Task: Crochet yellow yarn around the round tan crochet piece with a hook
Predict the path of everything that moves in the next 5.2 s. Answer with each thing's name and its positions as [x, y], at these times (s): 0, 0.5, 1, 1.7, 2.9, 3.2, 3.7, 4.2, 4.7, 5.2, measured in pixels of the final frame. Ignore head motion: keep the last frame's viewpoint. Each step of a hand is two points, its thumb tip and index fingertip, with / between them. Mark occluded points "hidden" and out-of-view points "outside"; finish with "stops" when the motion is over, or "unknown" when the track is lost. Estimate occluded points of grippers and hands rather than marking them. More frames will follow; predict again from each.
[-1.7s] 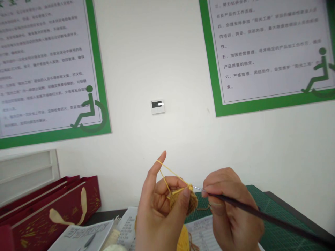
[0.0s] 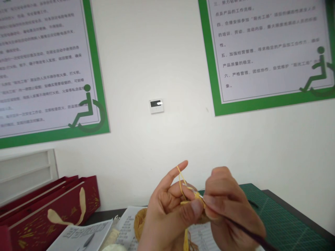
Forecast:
crochet hook with dark red handle: [230, 221] [231, 176] [222, 175] [227, 167] [240, 226] [240, 223] [235, 224] [223, 221] [242, 202] [232, 215]
round tan crochet piece with yellow yarn: [195, 211] [194, 228] [189, 206] [186, 209] [185, 211] [189, 213] [195, 206] [189, 206] [189, 200] [189, 205]
left hand: [205, 202]/[185, 163] [201, 206]/[177, 157] [198, 193]/[177, 159] [200, 194]/[177, 162] [198, 194]/[176, 162] [199, 202]/[177, 161] [190, 188]/[175, 166] [186, 186]/[174, 164] [190, 186]/[169, 161] [186, 187]/[166, 161]
right hand: [211, 204]/[205, 211] [227, 181]/[218, 186] [210, 182]/[204, 184] [220, 172]/[213, 175] [207, 209]/[213, 223] [215, 211]/[210, 217] [214, 202]/[201, 206] [201, 203]/[193, 207] [208, 197]/[202, 193] [200, 200]/[195, 197]

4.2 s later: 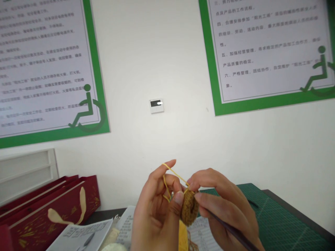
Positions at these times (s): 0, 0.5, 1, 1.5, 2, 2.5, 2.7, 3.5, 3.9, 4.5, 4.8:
crochet hook with dark red handle: [222, 222] [242, 203] [232, 216] [227, 214] [219, 215] [213, 215] [208, 218] [213, 219] [236, 179] [214, 189] [222, 198]
round tan crochet piece with yellow yarn: [189, 207] [189, 200] [189, 206] [188, 204] [189, 203] [188, 202] [185, 205] [191, 211] [194, 211] [189, 207] [188, 214]
left hand: [185, 187]/[174, 164] [190, 187]/[169, 161] [186, 187]/[166, 161] [184, 186]/[162, 160] [180, 186]/[157, 159] [179, 186]/[150, 158] [182, 186]/[145, 159] [192, 194]/[150, 154] [191, 198]/[154, 152] [190, 194]/[153, 152] [175, 179]/[157, 154]
right hand: [201, 203]/[192, 207] [208, 198]/[202, 194] [199, 201]/[195, 198] [194, 192]/[189, 193] [193, 192]/[187, 193] [190, 192]/[184, 193] [192, 196]/[183, 197] [201, 199]/[195, 203] [228, 183]/[220, 188] [195, 195]/[193, 191] [194, 192]/[189, 192]

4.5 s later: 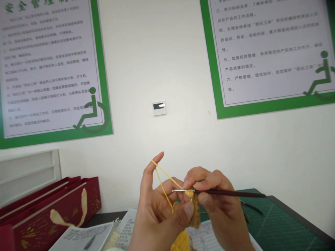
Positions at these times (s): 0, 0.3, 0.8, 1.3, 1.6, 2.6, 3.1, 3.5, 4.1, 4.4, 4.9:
crochet hook with dark red handle: [219, 192] [227, 202] [227, 216] [220, 199] [217, 221] [234, 204] [214, 183] [220, 181] [226, 173] [235, 175] [259, 213]
round tan crochet piece with yellow yarn: [194, 211] [194, 217] [195, 219] [190, 219] [192, 217] [202, 237] [197, 228] [201, 214] [198, 210] [198, 215] [199, 219]
left hand: [196, 197]/[158, 154] [180, 182]/[161, 157] [195, 195]/[166, 159] [194, 199]/[145, 156] [195, 197]/[143, 158] [203, 220]/[163, 158] [202, 211]/[161, 157] [204, 207]/[164, 158] [195, 200]/[171, 158] [190, 203]/[175, 160] [193, 210]/[177, 160]
right hand: [200, 198]/[198, 194] [199, 195]/[194, 195] [196, 199]/[191, 200] [198, 202]/[191, 200] [198, 200]/[194, 214] [222, 216]/[212, 214] [212, 189]/[204, 199] [216, 185]/[209, 189] [222, 177]/[213, 183] [228, 184]/[217, 188] [235, 218]/[226, 213]

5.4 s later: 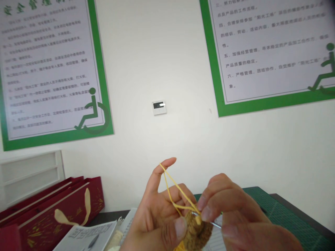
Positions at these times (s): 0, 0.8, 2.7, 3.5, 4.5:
crochet hook with dark red handle: [220, 226] [218, 240] [235, 207] [228, 206] [238, 231]
round tan crochet piece with yellow yarn: [196, 231] [197, 237] [196, 208] [193, 214] [187, 208]
left hand: [195, 221]/[171, 159] [189, 229]/[173, 159] unknown
right hand: outside/[231, 238] outside/[218, 247] [197, 193]/[195, 197] [199, 206]/[191, 205] [214, 226]/[207, 218]

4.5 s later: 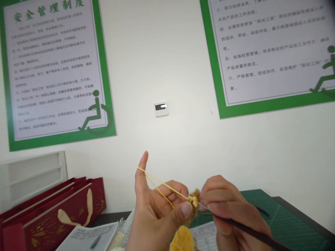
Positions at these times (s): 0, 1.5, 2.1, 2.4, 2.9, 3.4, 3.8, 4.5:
crochet hook with dark red handle: [241, 227] [231, 202] [235, 204] [239, 206] [242, 205] [231, 211] [218, 204] [232, 214]
round tan crochet piece with yellow yarn: [192, 207] [196, 203] [197, 206] [199, 196] [201, 196] [195, 200] [191, 195] [193, 187]
left hand: [194, 201]/[145, 155] [140, 179]/[160, 186] [185, 179]/[180, 166] [182, 178]/[184, 169] [180, 177]/[187, 172] [192, 187]/[174, 160] [189, 188]/[169, 159] [198, 191]/[174, 162]
right hand: [218, 222]/[211, 215] [202, 192]/[196, 196] [205, 196]/[200, 197] [210, 187]/[205, 189] [211, 186]/[206, 189] [199, 194]/[196, 196] [192, 194]/[191, 189] [197, 196]/[196, 191]

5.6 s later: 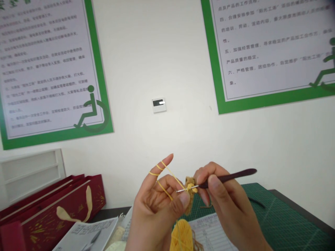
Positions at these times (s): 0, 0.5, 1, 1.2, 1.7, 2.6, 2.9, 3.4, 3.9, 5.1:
crochet hook with dark red handle: [219, 180] [237, 180] [209, 181] [213, 184] [227, 195] [222, 192] [217, 180] [222, 180] [217, 180] [234, 171]
round tan crochet piece with yellow yarn: [189, 193] [190, 205] [188, 212] [193, 209] [188, 204] [190, 210] [190, 214] [195, 224] [188, 204] [200, 217]
left hand: [190, 188]/[170, 156] [188, 193]/[177, 162] [191, 198]/[184, 171] [190, 195]/[182, 167] [197, 190]/[180, 165] [199, 199]/[181, 161] [201, 207]/[184, 159] [202, 223]/[194, 170] [204, 196]/[190, 171] [191, 195]/[190, 175]
right hand: [211, 178]/[199, 187] [224, 181]/[214, 185] [200, 188]/[201, 190] [205, 191]/[202, 189] [204, 193]/[204, 191] [205, 196]/[203, 194] [217, 182]/[210, 187] [223, 175]/[215, 186] [200, 184]/[202, 185] [226, 182]/[219, 182]

